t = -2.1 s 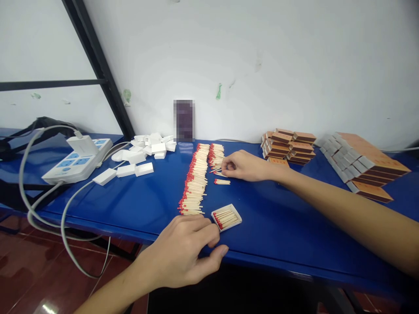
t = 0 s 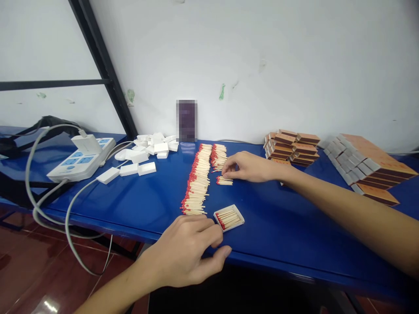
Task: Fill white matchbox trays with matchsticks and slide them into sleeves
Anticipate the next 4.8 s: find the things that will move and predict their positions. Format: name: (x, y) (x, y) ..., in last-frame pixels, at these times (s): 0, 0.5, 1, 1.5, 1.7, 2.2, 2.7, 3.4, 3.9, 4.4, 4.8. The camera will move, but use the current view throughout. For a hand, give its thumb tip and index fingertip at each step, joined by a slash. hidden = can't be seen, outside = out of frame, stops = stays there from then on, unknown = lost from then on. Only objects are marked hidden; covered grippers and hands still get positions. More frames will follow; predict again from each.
small bunch of red-tipped matchsticks: (225, 181) (225, 181) (225, 180) (224, 182) (225, 183) (228, 184) (228, 185) (228, 184) (229, 184) (230, 185) (229, 189)
left hand: (224, 245)/(213, 251) (224, 246)/(214, 252) (225, 250)/(210, 257) (233, 272)/(207, 268) outside outside (245, 289)/(229, 289) (221, 231)/(215, 213) (221, 231)/(216, 214) (221, 230)/(216, 214) (220, 228)/(216, 212)
right hand: (225, 177)/(226, 181) (228, 172)/(228, 176) (226, 187)/(228, 181) (226, 186)/(229, 184) (228, 187)/(229, 183) (227, 189)/(235, 186) (232, 191)/(236, 186) (233, 191)/(235, 185) (232, 188)/(230, 188) (236, 189)/(235, 188) (229, 195)/(234, 195)

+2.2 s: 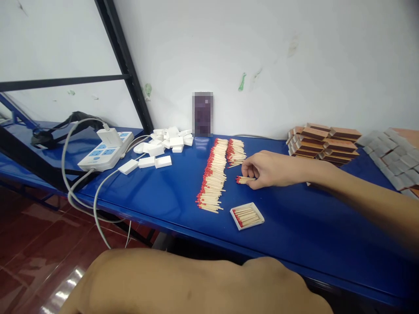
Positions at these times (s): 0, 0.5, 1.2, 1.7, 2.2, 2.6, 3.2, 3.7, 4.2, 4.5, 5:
small bunch of red-tipped matchsticks: (245, 180) (246, 180) (246, 180) (246, 179) (247, 180) (248, 185) (245, 212) stops
left hand: outside (266, 287)/(248, 285) (237, 227)/(232, 208) (238, 227)/(232, 210) (238, 226)/(233, 209) (237, 223)/(232, 208) (234, 224)/(235, 207) (236, 224)/(238, 211) (237, 222)/(235, 215) (236, 222)/(234, 218) (237, 223)/(240, 213)
right hand: (244, 184)/(253, 182) (250, 187)/(255, 182) (251, 187)/(254, 181) (251, 184)/(248, 183) (254, 185)/(253, 184) (248, 190)/(253, 191) (251, 221)/(251, 218) (257, 215)/(258, 221) (261, 210)/(258, 219) (255, 211)/(252, 215) (255, 213)/(255, 209)

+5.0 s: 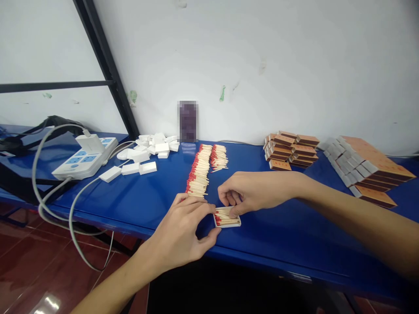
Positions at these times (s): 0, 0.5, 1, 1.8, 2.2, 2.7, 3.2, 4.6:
left hand: (217, 226)/(220, 216) (219, 227)/(223, 222) (219, 226)/(224, 220) (220, 227)/(223, 219) (221, 229)/(225, 222) stops
right hand: (233, 215)/(233, 211) (231, 218)/(228, 212) (230, 219)/(225, 212) (233, 203)/(237, 210) (223, 171)/(217, 169) (222, 170)/(218, 171) (222, 172)/(222, 175) (225, 169)/(224, 175)

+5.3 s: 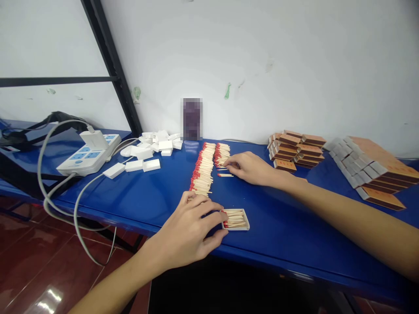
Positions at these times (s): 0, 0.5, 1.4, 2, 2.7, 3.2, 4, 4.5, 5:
small bunch of red-tipped matchsticks: (226, 175) (226, 175) (226, 175) (226, 175) (226, 175) (225, 174) (233, 193) (232, 196) (230, 212)
left hand: (227, 229)/(228, 222) (227, 228)/(230, 222) (227, 229)/(230, 222) (228, 230)/(230, 222) (228, 229)/(231, 222) (227, 230)/(230, 222) (223, 225)/(228, 211) (220, 224)/(219, 215) (222, 225)/(220, 219)
right hand: (229, 167)/(224, 169) (228, 169)/(228, 172) (229, 171)/(226, 174) (233, 173)/(224, 176) (233, 172)/(222, 176) (228, 172)/(228, 176) (238, 198)/(242, 197) (239, 204)/(240, 201) (235, 216)/(237, 222)

